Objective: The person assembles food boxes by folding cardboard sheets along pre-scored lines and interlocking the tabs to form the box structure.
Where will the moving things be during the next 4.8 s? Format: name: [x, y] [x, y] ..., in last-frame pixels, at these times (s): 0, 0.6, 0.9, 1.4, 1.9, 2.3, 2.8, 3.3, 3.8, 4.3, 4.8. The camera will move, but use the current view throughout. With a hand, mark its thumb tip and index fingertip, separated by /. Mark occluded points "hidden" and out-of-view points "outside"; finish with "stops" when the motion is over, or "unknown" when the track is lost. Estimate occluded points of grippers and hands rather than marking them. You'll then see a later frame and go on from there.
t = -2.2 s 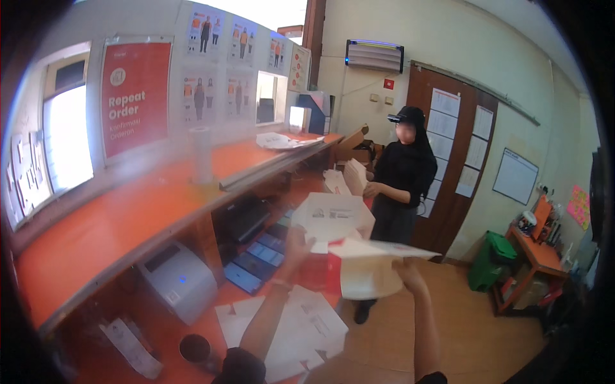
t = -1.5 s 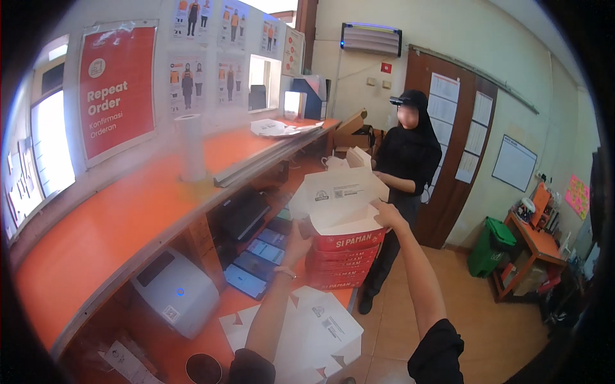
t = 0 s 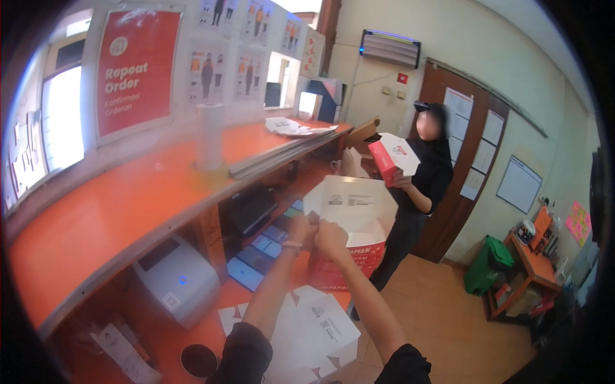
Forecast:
red and white cardboard food box: [352, 221] [350, 228] [347, 227] [369, 231] [352, 227] stops
red and white cardboard food box: [296, 334] [296, 334] [296, 334] [296, 334] [290, 334] [294, 343] [296, 347] outside [310, 380] [330, 382] [399, 380]
left hand: [318, 226]/[313, 223] [321, 236]/[319, 223] [320, 236]/[315, 220] [334, 239]/[328, 225] [299, 374]/[301, 355] [278, 355]/[275, 352] [269, 359]/[268, 355] outside outside/[299, 383] outside outside
right hand: [316, 231]/[321, 227] [379, 232]/[379, 233] [379, 229]/[380, 228] [401, 336]/[395, 336] outside/[356, 382] outside outside/[301, 373] outside/[335, 382] outside outside/[328, 376] outside

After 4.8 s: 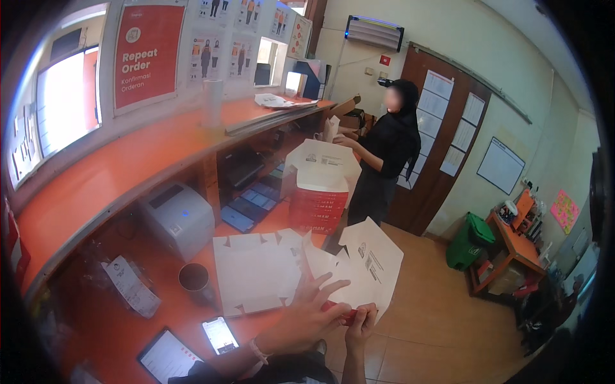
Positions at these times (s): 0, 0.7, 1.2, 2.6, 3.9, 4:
red and white cardboard food box: [351, 283] [342, 280] [343, 333] [347, 351] [368, 291] [362, 291]
left hand: [336, 315]/[339, 307] [320, 297]/[301, 263] [325, 330]/[332, 325] [354, 341]/[361, 334] [336, 311]/[325, 288] [329, 306]/[320, 279]
right hand: [358, 308]/[354, 312] [388, 308]/[384, 298] [372, 318]/[369, 314] [365, 343]/[363, 343] [351, 324]/[360, 318] [363, 311]/[375, 304]

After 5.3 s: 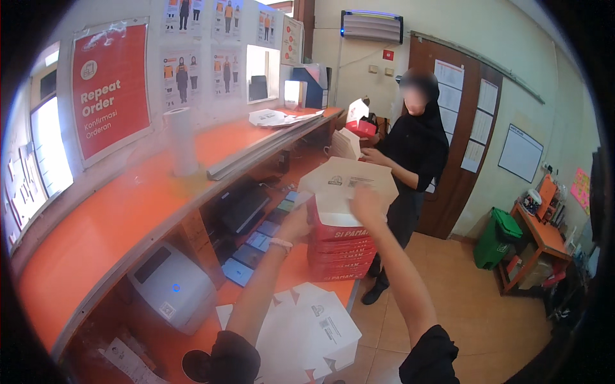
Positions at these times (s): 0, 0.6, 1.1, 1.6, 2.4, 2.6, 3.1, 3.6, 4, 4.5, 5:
red and white cardboard food box: [300, 331] [300, 331] [300, 331] [300, 331] [289, 331] [288, 333] [289, 334] [318, 346] [336, 356] [336, 358] [387, 362]
left hand: [310, 222]/[305, 204] [317, 221]/[312, 214] [317, 212]/[310, 214] [315, 220]/[313, 206] [309, 378]/[315, 344] [287, 370]/[291, 347] [284, 364]/[288, 356] [288, 356]/[285, 356] [290, 363]/[292, 366] [307, 374]/[311, 371] outside/[365, 382]
right hand: [348, 200]/[359, 194] [319, 219]/[323, 209] [329, 215]/[336, 211] [383, 212]/[378, 208] [379, 319]/[375, 313] [387, 349]/[383, 342] [339, 381]/[333, 372] [321, 368]/[330, 350] [329, 374]/[333, 368] [336, 367]/[336, 357] [391, 373]/[384, 376]

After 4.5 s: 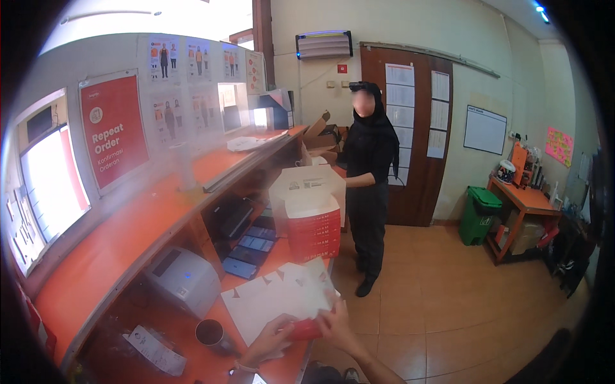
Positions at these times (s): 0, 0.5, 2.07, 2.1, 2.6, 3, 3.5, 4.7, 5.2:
red and white cardboard food box: [309, 305] [340, 293] [266, 294] [265, 297] [284, 302] [282, 313] [293, 303] [340, 268] [356, 241]
left hand: [292, 327]/[296, 326] [333, 324]/[334, 319] [264, 323]/[263, 307] [267, 329]/[270, 316] [283, 314]/[283, 301] [304, 312]/[301, 299] [295, 324]/[283, 315] [350, 295]/[342, 274] [323, 251]/[320, 233]
right hand: [314, 319]/[314, 311] [356, 312]/[353, 318] [325, 287]/[329, 271] [312, 296]/[314, 279] [311, 312]/[310, 310] [315, 318]/[314, 313] [334, 304]/[336, 312] [370, 278]/[368, 288] [375, 239]/[375, 228]

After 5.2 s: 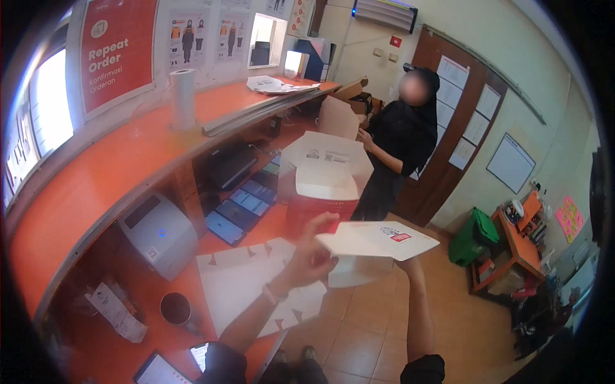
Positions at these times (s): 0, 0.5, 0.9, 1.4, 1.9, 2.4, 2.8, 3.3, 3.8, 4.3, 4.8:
red and white cardboard food box: [367, 252] [325, 169] [319, 164] [324, 166] [325, 166] [331, 170] [322, 167] [327, 173] stops
red and white cardboard food box: [252, 286] [252, 286] [252, 286] [252, 286] [252, 286] [252, 286] [252, 286] [252, 286] [255, 289] [255, 288] [272, 296]
left hand: [328, 254]/[331, 233] [293, 183]/[286, 169] [292, 185]/[287, 170] [302, 188]/[293, 171] [302, 196]/[292, 176] [302, 176]/[294, 178] [304, 176]/[294, 169] [303, 188]/[296, 172] [284, 318]/[286, 286] [243, 309]/[241, 307] [242, 303]/[241, 301]
right hand: [383, 246]/[387, 233] [347, 175]/[348, 170] [324, 165]/[332, 158] [302, 177]/[303, 166] [305, 175]/[305, 164] [304, 177]/[306, 171] [331, 173]/[333, 166] [358, 180]/[355, 178] [352, 263]/[350, 261] [296, 338]/[293, 332] [275, 324]/[281, 304]

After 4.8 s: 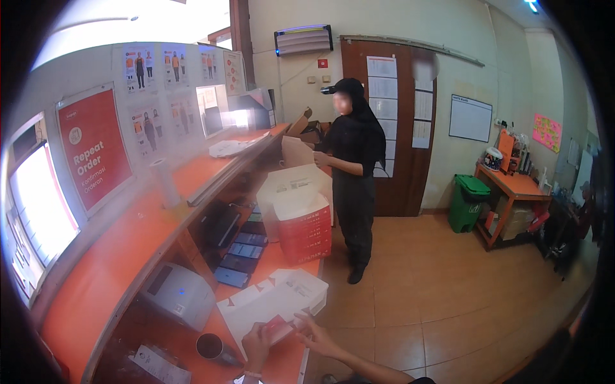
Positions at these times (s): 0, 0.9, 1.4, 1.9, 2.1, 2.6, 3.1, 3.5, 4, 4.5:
red and white cardboard food box: [283, 309] [290, 317] [294, 310] [304, 300] [304, 290] [280, 318] [285, 313] [287, 306] [299, 299] [310, 294]
left hand: [265, 327]/[264, 327] [279, 340]/[281, 337] [276, 340]/[280, 338] [305, 329]/[296, 312] [265, 314]/[241, 303] [277, 330]/[278, 326] [281, 314]/[278, 303] [283, 314]/[280, 307] [291, 312]/[282, 301] [309, 315]/[311, 307]
right hand: [297, 334]/[296, 317] [291, 338]/[284, 329] [299, 317]/[299, 311] [324, 308]/[324, 306] [351, 292]/[344, 294] [312, 303]/[309, 298] [303, 307]/[304, 298] [303, 306]/[301, 303] [327, 306]/[330, 311] [332, 306]/[333, 312]

